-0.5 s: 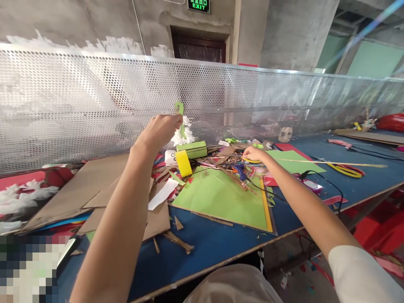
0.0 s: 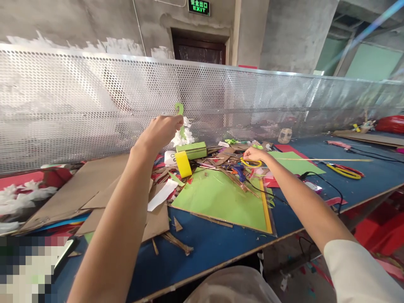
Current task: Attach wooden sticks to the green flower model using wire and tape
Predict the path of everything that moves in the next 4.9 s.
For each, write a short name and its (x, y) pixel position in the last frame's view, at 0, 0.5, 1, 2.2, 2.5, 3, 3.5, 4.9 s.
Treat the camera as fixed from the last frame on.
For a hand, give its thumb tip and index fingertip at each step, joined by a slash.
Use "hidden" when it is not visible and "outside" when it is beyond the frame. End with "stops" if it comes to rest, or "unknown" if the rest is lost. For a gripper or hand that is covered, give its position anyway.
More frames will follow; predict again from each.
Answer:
scissors with yellow and red loop handles: (247, 162) (244, 151) (219, 144) (215, 147) (217, 151) (202, 158) (201, 161) (199, 169)
long wooden stick with black wire: (312, 160) (301, 160) (282, 162) (289, 156) (285, 159) (258, 153) (258, 151) (248, 151)
left hand: (178, 125)/(183, 128) (181, 126)/(186, 129) (187, 132)/(189, 127) (189, 145)/(188, 138) (182, 136)/(190, 129) (178, 133)/(191, 132) (174, 134)/(186, 125) (175, 137)/(184, 133)
right hand: (242, 161)/(244, 160) (243, 151)/(245, 155) (223, 142)/(224, 145) (221, 146)/(223, 149) (225, 146)/(227, 150) (207, 153)/(207, 153) (206, 155)/(206, 157) (204, 159)/(207, 161)

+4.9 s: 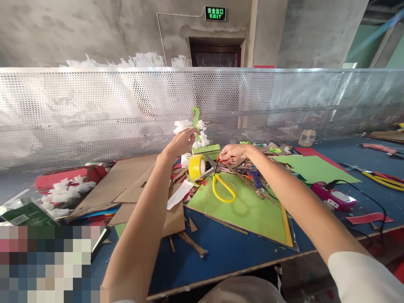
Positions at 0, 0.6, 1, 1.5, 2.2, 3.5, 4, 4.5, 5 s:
yellow tape roll: (197, 167) (198, 167) (198, 167) (193, 168) (193, 167) (192, 172) (191, 173) (190, 172) (194, 170)
scissors with yellow and red loop handles: (215, 173) (209, 169) (207, 172) (209, 173) (200, 172) (201, 177) (199, 178) (199, 176) (204, 172)
long wooden stick with black wire: (265, 155) (266, 152) (266, 152) (269, 150) (256, 151) (254, 157) (254, 156) (252, 154) (251, 145)
left hand: (191, 140)/(200, 136) (192, 139)/(205, 135) (196, 142)/(206, 136) (185, 142)/(187, 142) (189, 145)/(193, 147) (189, 143)/(190, 145) (181, 145)/(186, 148) (180, 141)/(184, 143) (186, 141)/(193, 139)
right hand: (219, 162)/(221, 163) (213, 161)/(218, 161) (212, 163)/(216, 162) (215, 164)/(216, 164) (205, 160)/(209, 163) (207, 168)/(209, 166) (206, 167)/(205, 167) (204, 164)/(206, 165) (207, 159)/(209, 159)

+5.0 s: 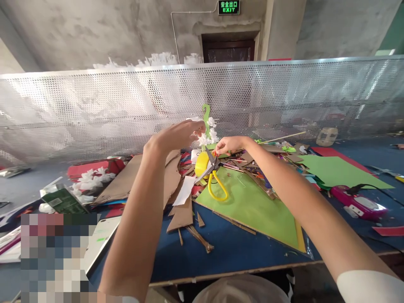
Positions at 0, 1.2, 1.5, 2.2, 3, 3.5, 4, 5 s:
scissors with yellow and red loop handles: (212, 169) (212, 178) (210, 175) (206, 161) (251, 164) (265, 165) stops
long wooden stick with black wire: (262, 142) (261, 150) (261, 152) (274, 162) (341, 163) (344, 164) (292, 164) (287, 168)
strip of clear tape: hidden hidden hidden (204, 138) (203, 161) (205, 163) (220, 156) (219, 168)
left hand: (195, 138)/(202, 135) (202, 134)/(204, 138) (203, 136)/(204, 141) (199, 128)/(202, 132) (210, 159)/(210, 161) (214, 160)/(213, 160) (222, 153)/(219, 146) (220, 168)/(218, 155)
right hand: (216, 156)/(218, 156) (213, 165)/(217, 166) (214, 162)/(217, 163) (215, 152)/(219, 153) (257, 153)/(261, 155) (257, 150)/(262, 150) (230, 158)/(235, 160) (228, 185)/(232, 185)

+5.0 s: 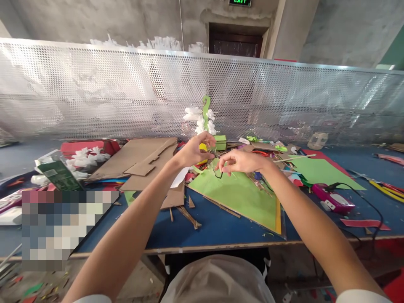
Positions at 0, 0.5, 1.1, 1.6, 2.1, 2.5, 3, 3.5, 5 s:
strip of clear tape: (213, 156) (212, 156) (211, 156) (211, 159) (212, 160) (212, 160) (211, 157) (210, 153) (220, 149)
left hand: (214, 156)/(213, 144) (212, 158)/(214, 146) (212, 158)/(214, 148) (211, 168)/(217, 152) (212, 162)/(217, 146) (213, 164)/(218, 145) (210, 163)/(215, 147) (207, 161)/(212, 145) (221, 158)/(227, 135)
right hand: (220, 172)/(223, 173) (214, 174)/(216, 175) (212, 173)/(215, 175) (211, 173)/(214, 174) (213, 169)/(215, 170) (214, 167)/(216, 168) (214, 166)/(217, 168) (215, 169)/(217, 171) (222, 159)/(219, 162)

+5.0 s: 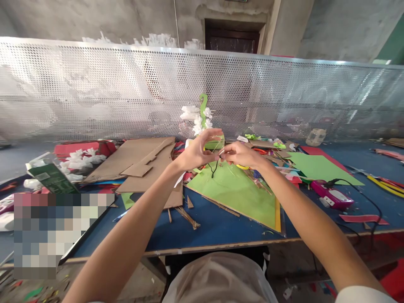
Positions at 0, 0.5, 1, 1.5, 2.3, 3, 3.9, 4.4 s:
long wooden stick with black wire: (268, 157) (270, 160) (276, 164) (288, 166) (272, 157) (270, 155) (276, 157) (275, 157)
left hand: (219, 157)/(224, 133) (220, 157)/(227, 134) (219, 157)/(223, 133) (202, 143)/(211, 127) (219, 161)/(217, 166) (218, 157)/(219, 157) (202, 150)/(210, 143) (222, 157)/(222, 154)
right hand: (220, 158)/(217, 161) (219, 158)/(216, 162) (218, 161)/(216, 163) (223, 168)/(218, 171) (225, 157)/(220, 157) (225, 157)/(220, 158) (223, 156)/(225, 160) (223, 157)/(223, 161)

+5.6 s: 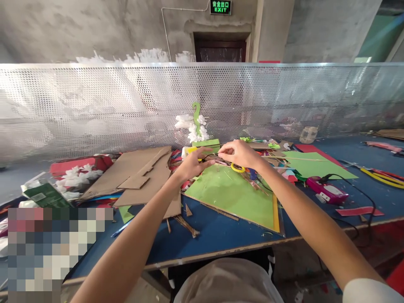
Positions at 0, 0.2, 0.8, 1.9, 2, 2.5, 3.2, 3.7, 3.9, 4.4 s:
long wooden stick with black wire: (273, 157) (272, 158) (271, 158) (268, 158) (268, 158) (268, 158) (265, 158) stops
left hand: (215, 163)/(214, 151) (214, 162)/(214, 161) (215, 165)/(220, 161) (214, 167)/(220, 167) (214, 166)/(220, 167) (214, 166)/(219, 167) (211, 159)/(215, 162) (214, 164)/(211, 168) (214, 158)/(213, 166) (218, 167)/(217, 167)
right hand: (218, 155)/(218, 156) (219, 154)/(216, 154) (218, 156)/(214, 155) (218, 161)/(215, 161) (218, 160)/(215, 161) (217, 164)/(213, 160) (217, 161)/(214, 163) (215, 163)/(212, 165) (217, 161)/(213, 163) (218, 159)/(212, 160)

